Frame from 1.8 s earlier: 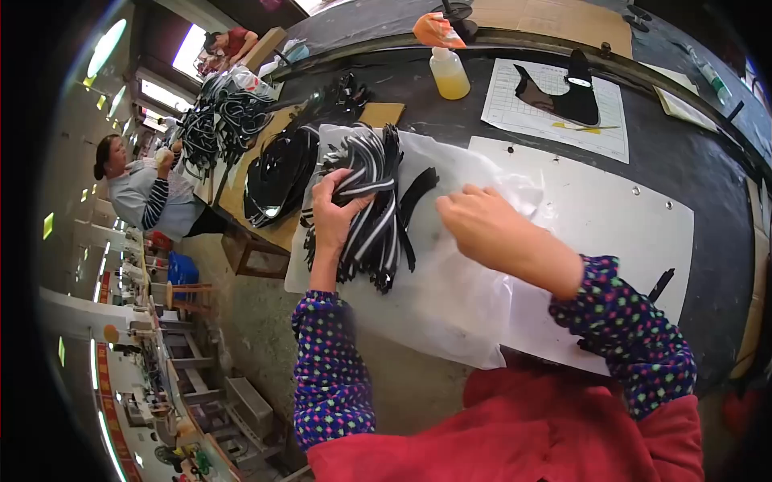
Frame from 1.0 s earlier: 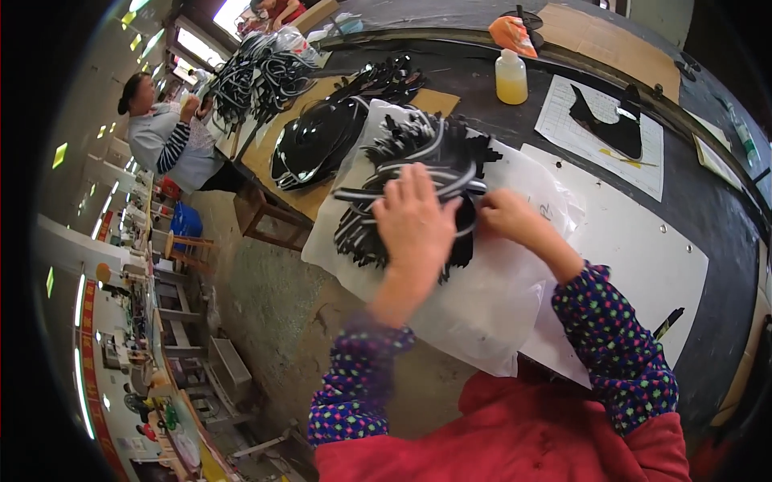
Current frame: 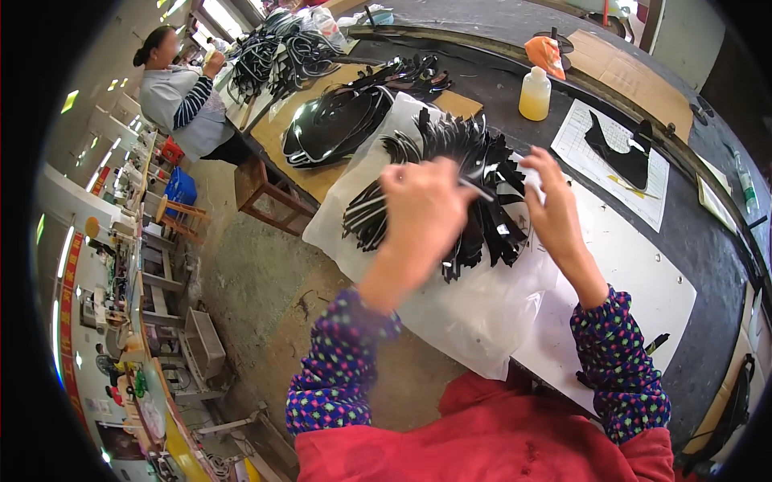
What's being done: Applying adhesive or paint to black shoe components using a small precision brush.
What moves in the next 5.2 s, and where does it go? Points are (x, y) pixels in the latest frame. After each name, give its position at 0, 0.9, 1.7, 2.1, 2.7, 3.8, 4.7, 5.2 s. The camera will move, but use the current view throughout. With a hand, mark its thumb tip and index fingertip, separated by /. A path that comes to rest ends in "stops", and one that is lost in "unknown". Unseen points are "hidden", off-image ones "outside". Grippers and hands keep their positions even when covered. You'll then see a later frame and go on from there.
large pile of glossy black strips: (452, 193) (459, 194) (460, 207) (467, 210) stops
bundle of curved black strips: hidden hidden hidden hidden (451, 202) (406, 165) (309, 192) (140, 387)
left hand: (476, 191)/(450, 175) (432, 174)/(420, 155) (408, 170)/(397, 186) (453, 175)/(453, 166) (464, 187)/(444, 163) (405, 164)/(399, 141) (309, 184)/(286, 145) (150, 374)/(114, 309)
right hand: (528, 187)/(522, 163) (450, 244)/(473, 198) (472, 207)/(467, 184) (475, 213)/(471, 188) (483, 225)/(477, 204) (453, 195)/(454, 176) (445, 194)/(437, 176) (462, 177)/(460, 153)

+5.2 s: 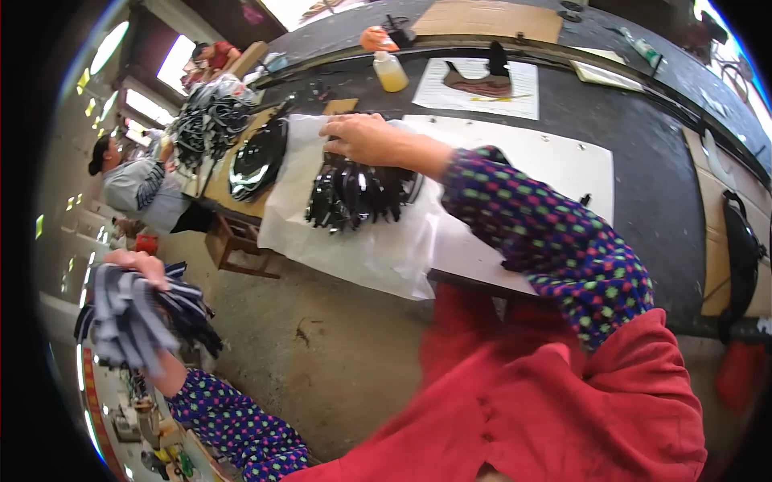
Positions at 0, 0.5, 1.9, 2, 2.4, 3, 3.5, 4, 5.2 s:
bundle of curved black strips: (142, 311) (520, 234) (554, 209) stops
single curved black strip: (585, 201) (575, 256) (627, 231) (605, 235) (519, 248) (531, 258) (577, 251) (553, 266) (553, 266)
left hand: (148, 291)/(132, 259) (521, 241)/(540, 235) (527, 247)/(552, 226) (548, 285)/(552, 240) (525, 257)/(527, 245) (517, 264)/(510, 253) (544, 353)/(554, 355) (539, 269)/(546, 249) (553, 251)/(554, 231)
right hand: (326, 150)/(324, 137) (583, 261)/(581, 251) (692, 252)/(687, 239) (645, 250)/(641, 235) (567, 295)/(557, 274) (570, 254)/(568, 235) (564, 237)/(564, 228) (561, 206)/(569, 196) (641, 183)/(640, 187)

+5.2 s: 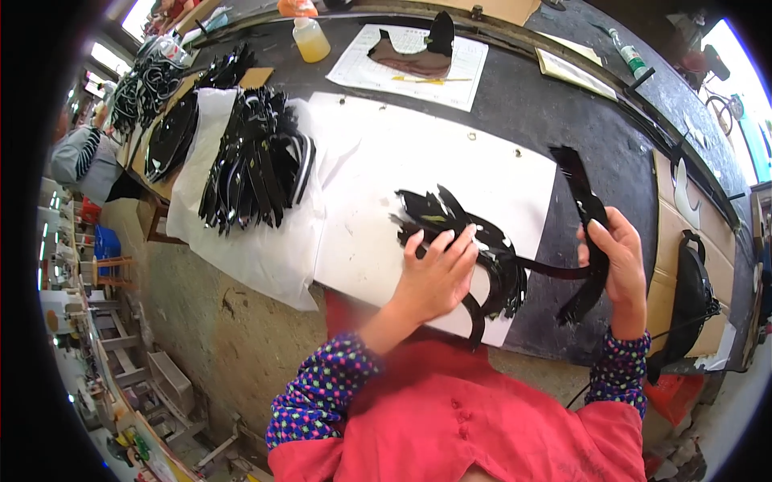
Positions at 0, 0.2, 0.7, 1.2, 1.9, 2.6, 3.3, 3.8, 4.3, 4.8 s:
small bunch of black strips: (591, 235) (621, 199) (500, 190) stops
flat yellow template strip: (411, 80) (411, 80) (411, 80) (411, 80) (406, 80) (492, 127) (491, 167) (491, 170) (495, 164) (471, 141)
thin golden precision brush: (446, 80) (446, 80) (446, 80) (446, 80) hidden hidden hidden hidden hidden (504, 160)
left hand: (466, 270)/(470, 249) (481, 280)/(486, 236) (469, 297)/(480, 259) (441, 233)/(470, 207) (432, 204)/(458, 180) (436, 198)/(462, 177) (438, 217)/(463, 195) (471, 223)/(478, 193) (474, 223)/(479, 178) (474, 225)/(476, 175)
right hand: (590, 219)/(588, 221) (625, 178)/(615, 183) (493, 194)/(501, 196) (487, 117)/(483, 106) (430, 96)/(427, 88) (508, 157)/(510, 152) (509, 191)/(512, 176) (511, 196)/(513, 182) (518, 195)/(516, 178) (490, 172)/(490, 165)

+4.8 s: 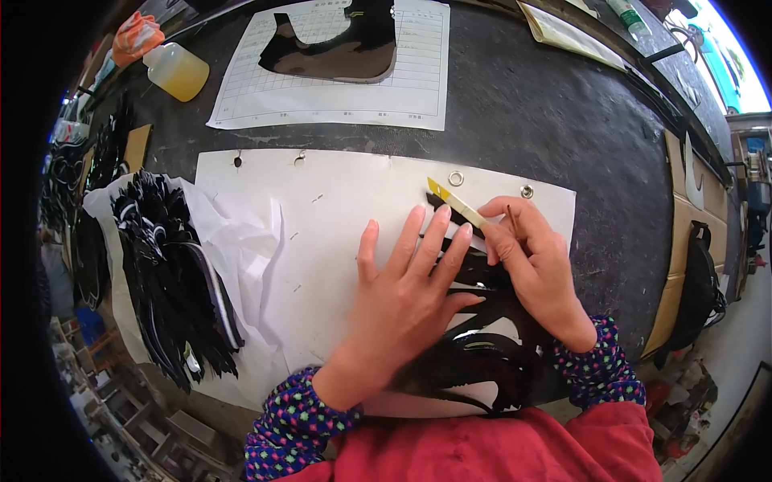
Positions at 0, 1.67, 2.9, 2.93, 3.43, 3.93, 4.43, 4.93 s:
flat yellow template strip: (461, 206) (459, 220) (461, 226) (465, 225) (444, 211) (444, 215) (445, 219) (458, 202)
thin golden precision brush: (513, 222) (510, 221) (525, 183) (519, 180) (491, 206) (484, 207) (480, 220) (506, 214)
left hand: (470, 294)/(464, 229) (468, 297)/(448, 230) (463, 288)/(443, 225) (465, 288)/(445, 225) (472, 291)/(450, 229) unknown
right hand: (487, 227)/(484, 213) (488, 233)/(482, 225) (521, 181)/(488, 192) (508, 179)/(480, 192) (459, 208)/(456, 203) (455, 208)/(450, 200) (477, 217)/(475, 202) (495, 204)/(496, 196)

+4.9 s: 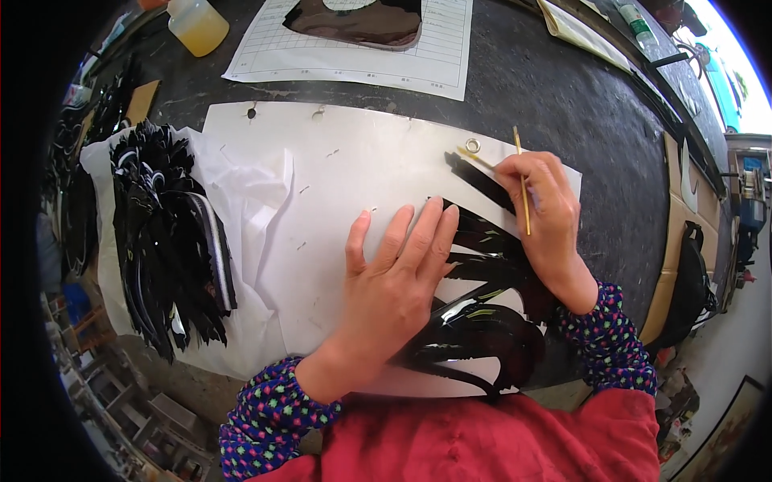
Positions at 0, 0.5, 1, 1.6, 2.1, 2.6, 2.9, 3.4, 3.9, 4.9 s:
flat yellow template strip: (480, 161) (470, 212) (482, 217) (474, 217) (460, 215) stops
thin golden precision brush: (522, 181) (518, 224) (532, 225) (529, 227) (510, 230) (509, 234) (507, 231) (509, 240) (511, 238) (514, 236)
left hand: (438, 266)/(449, 215) (440, 274)/(449, 252) (455, 273)/(457, 270) (455, 272)/(459, 228) (452, 271)/(446, 228) (449, 268)/(445, 229) (446, 264)/(445, 228) (437, 259)/(448, 227) (427, 263)/(459, 224) (435, 262)/(460, 222)
right hand: (506, 176)/(509, 168) (495, 224)/(495, 215) (500, 225)/(502, 215) (499, 229)/(503, 219) (487, 227)/(489, 216) (484, 228)/(488, 215) (484, 229)/(486, 214) (486, 239)/(490, 225) (490, 235)/(491, 223) (491, 232)/(492, 221)

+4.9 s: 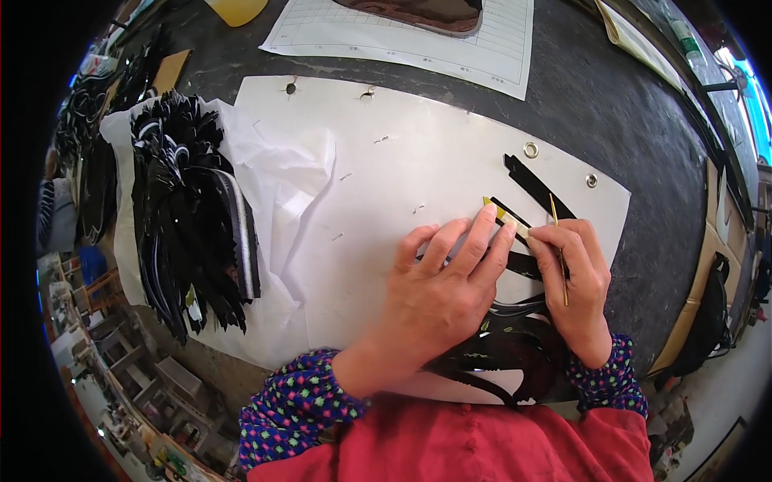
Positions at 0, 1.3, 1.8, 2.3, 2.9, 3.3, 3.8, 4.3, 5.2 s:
thin golden precision brush: (560, 249) (559, 250) (559, 249) (558, 249) (556, 250) (558, 248) (571, 216) (561, 221) (542, 240)
left hand: (476, 266)/(508, 228) (473, 264)/(509, 228) (475, 264)/(507, 227) (478, 263)/(502, 227) (471, 263)/(504, 228) (470, 263)/(506, 228) (471, 265)/(506, 229) (479, 265)/(507, 228) (477, 247)/(487, 214)
right hand: (537, 241)/(540, 231) (539, 242)/(540, 231) (539, 241)/(540, 231) (538, 242)/(539, 231) (534, 241)/(539, 231) (540, 244)/(541, 230) (527, 206)/(515, 203) (516, 210)/(513, 207) (521, 234)/(525, 214)

